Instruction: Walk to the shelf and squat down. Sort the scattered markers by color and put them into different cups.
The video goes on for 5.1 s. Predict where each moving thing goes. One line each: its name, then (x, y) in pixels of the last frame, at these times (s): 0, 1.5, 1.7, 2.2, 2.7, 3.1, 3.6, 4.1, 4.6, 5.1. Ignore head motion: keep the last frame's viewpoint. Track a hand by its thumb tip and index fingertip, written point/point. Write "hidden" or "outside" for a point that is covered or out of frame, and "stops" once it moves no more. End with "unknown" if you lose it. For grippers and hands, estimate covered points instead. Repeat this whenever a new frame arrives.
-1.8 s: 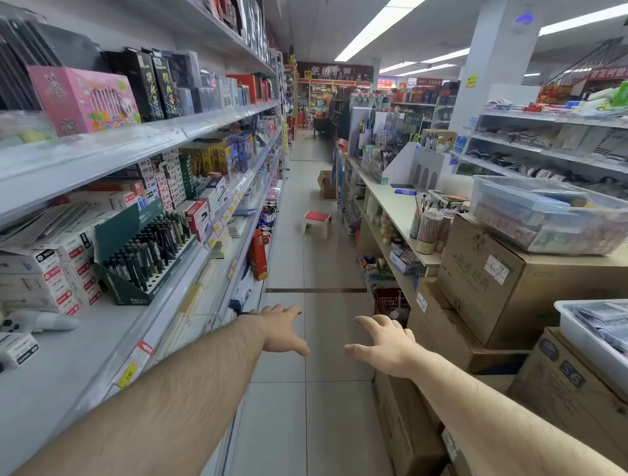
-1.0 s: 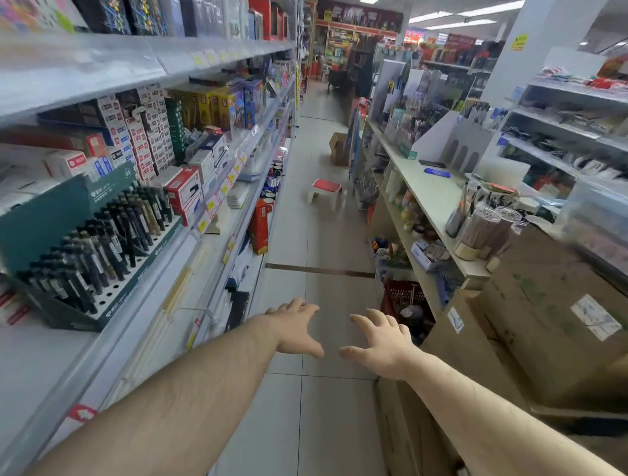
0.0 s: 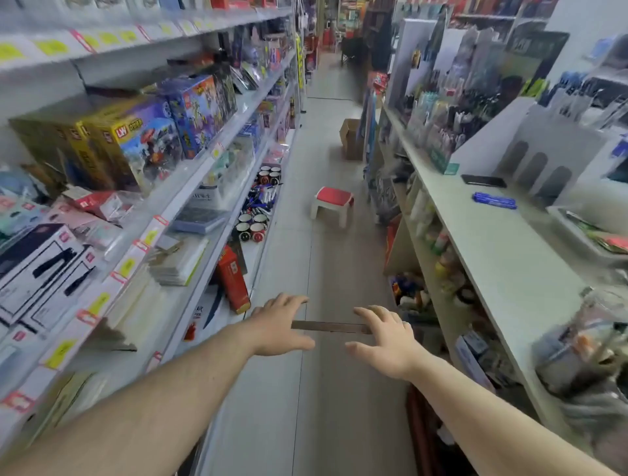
left hand: (315, 341)/(308, 295) (315, 142)/(308, 137) (311, 135)/(305, 133) (317, 123)/(310, 122) (320, 118)/(309, 119) (306, 121)/(296, 124) (295, 124)/(283, 128) (294, 131)/(284, 136) (283, 165)/(276, 167) (280, 176)/(272, 176)
right hand: (346, 340)/(354, 305) (326, 140)/(326, 137) (321, 133)/(322, 133) (325, 121)/(324, 122) (326, 116)/(323, 117) (313, 117)/(309, 118) (301, 121)/(296, 122) (293, 130)/(286, 133) (282, 165)/(278, 167) (278, 170)/(278, 172)

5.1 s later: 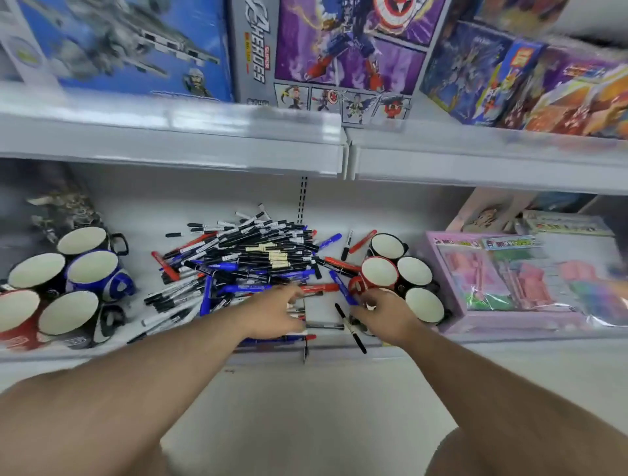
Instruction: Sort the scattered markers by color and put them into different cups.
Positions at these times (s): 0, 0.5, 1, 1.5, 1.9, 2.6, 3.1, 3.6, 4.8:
thin black pen with cream label: (350, 328) (344, 320) (348, 322) (312, 308) hidden hidden hidden hidden hidden
bunch of mostly black markers: hidden hidden hidden hidden hidden hidden hidden (282, 246) (296, 324)
left hand: (306, 325)/(305, 290) (267, 322)/(275, 276) (238, 302)/(248, 275) (248, 308)/(255, 282) (240, 299)/(242, 269) (237, 306)/(239, 280) (235, 311)/(238, 288) (238, 307)/(239, 287) (318, 325)/(320, 320)
right hand: (350, 306)/(359, 312) (341, 337)/(347, 343) (353, 345)/(350, 338) (323, 318)/(316, 309) (256, 307)/(266, 252) (270, 316)/(273, 261) (266, 305)/(271, 274) (282, 264)/(286, 240) (333, 224)/(317, 252)

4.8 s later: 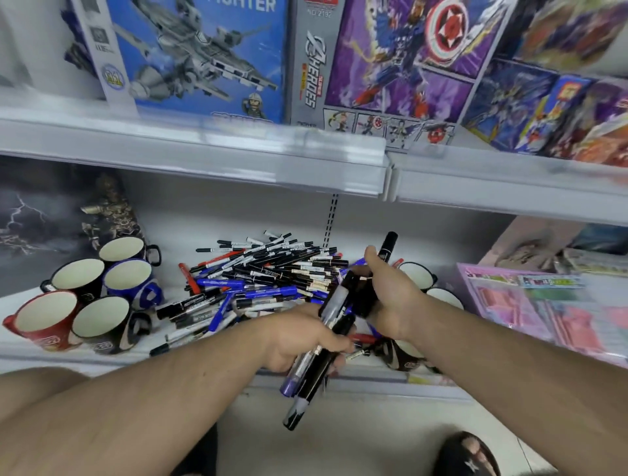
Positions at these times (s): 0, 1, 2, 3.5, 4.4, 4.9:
bunch of mostly black markers: (322, 345) (350, 313) (367, 308) (383, 313) (379, 313) (367, 312)
thick black marker: (377, 272) (431, 289) (416, 344) (424, 338) stops
black marker: (312, 385) (367, 337) (381, 323) (462, 353) (465, 343) (467, 336)
pair of black pens with cream labels: hidden hidden hidden hidden (399, 321) (411, 305)
gray pen with purple end: (310, 355) (338, 315) (358, 311) (373, 320) (370, 320) (363, 320)
left hand: (345, 348)/(348, 343) (366, 297)/(375, 295) (386, 298)/(396, 299) (399, 308)/(405, 313) (406, 314)/(408, 316) (391, 309)/(403, 306)
right hand: (364, 245)/(347, 272) (438, 300)/(422, 293) (439, 338)/(419, 328) (482, 365)/(475, 356) (413, 290)/(408, 272) (429, 274)/(429, 271)

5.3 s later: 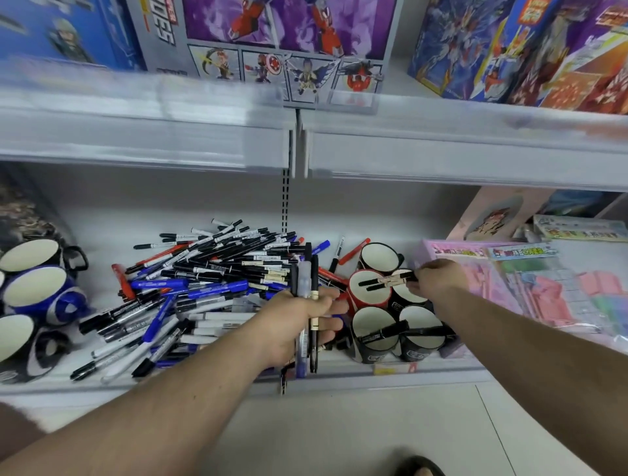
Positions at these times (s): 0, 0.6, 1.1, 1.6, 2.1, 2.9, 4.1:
bunch of mostly black markers: (305, 314) (300, 311) (295, 321) (299, 312) (305, 311) (325, 326) hidden
pair of black pens with cream labels: (389, 281) (376, 299) stops
pair of black pens with cream labels: (314, 314) (309, 315) (328, 319) (369, 272) (384, 291) hidden (381, 295)
gray pen with purple end: (303, 319) (294, 321) (294, 325) (300, 314) (311, 309) (340, 312) (415, 304)
thin black and white marker: hidden hidden hidden (294, 305) (299, 315) (318, 326) (337, 310)
left hand: (330, 302)/(341, 297) (326, 307)/(337, 303) (333, 307)/(352, 304) (332, 299)/(340, 289) (325, 282)/(337, 289) (350, 309)/(361, 307) (345, 316)/(351, 289)
right hand: (414, 274)/(410, 273) (358, 231)/(352, 230) (344, 259)/(332, 252) (399, 243)/(395, 241) (406, 282)/(404, 280) (338, 271)/(348, 284) (436, 308)/(435, 307)

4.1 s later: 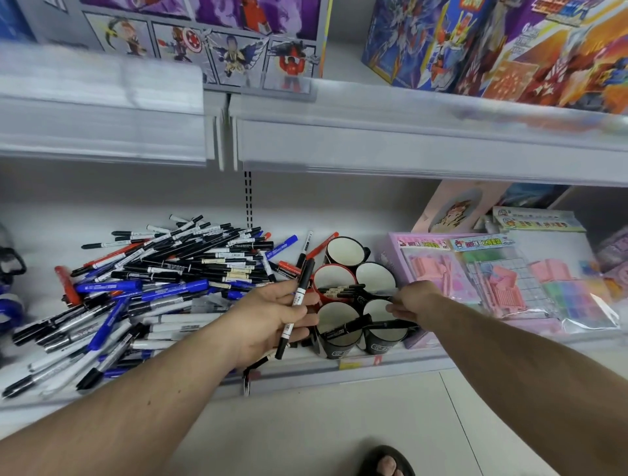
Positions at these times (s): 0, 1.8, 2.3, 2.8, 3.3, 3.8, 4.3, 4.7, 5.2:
thin black and white marker: (295, 308) (358, 253) (337, 249) (314, 244) stops
bunch of white, black and blue markers: hidden hidden hidden hidden hidden hidden (220, 290) (201, 249) (175, 267)
left hand: (303, 314)/(308, 286) (271, 293)/(272, 283) (217, 317)/(219, 306) (198, 334)/(198, 295) (203, 340)/(206, 275) (202, 342)/(196, 297) (188, 303)/(170, 264) (212, 267)/(196, 265) (198, 255)/(188, 265)
right hand: (398, 301)/(398, 300) (376, 258)/(374, 257) (342, 248)/(340, 237) (231, 339)/(236, 318) (210, 342)/(225, 267) (217, 345)/(228, 299) (235, 315)/(238, 298) (206, 277)/(216, 267) (194, 294)/(198, 261)

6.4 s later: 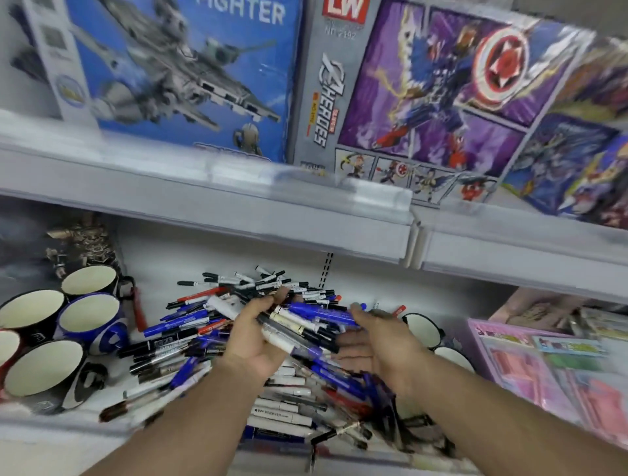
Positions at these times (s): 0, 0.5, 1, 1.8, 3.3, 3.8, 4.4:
bunch of white, black and blue markers: (285, 331) (304, 366) (351, 380) (346, 391) (406, 404) (416, 428) (422, 436)
thick blue marker: (327, 315) (429, 336) (541, 378) (433, 406) hidden hidden hidden
left hand: (282, 299)/(292, 293) (311, 326)/(308, 340) (360, 343)/(358, 350) (358, 355)/(361, 365) (430, 403)/(435, 391) (451, 437)/(453, 413) (472, 433)/(452, 424)
right hand: (348, 303)/(347, 314) (431, 368)/(416, 348) (527, 340)/(518, 366) (450, 392)/(453, 390) (405, 368)/(407, 338) (420, 378)/(408, 334) (427, 386)/(419, 368)

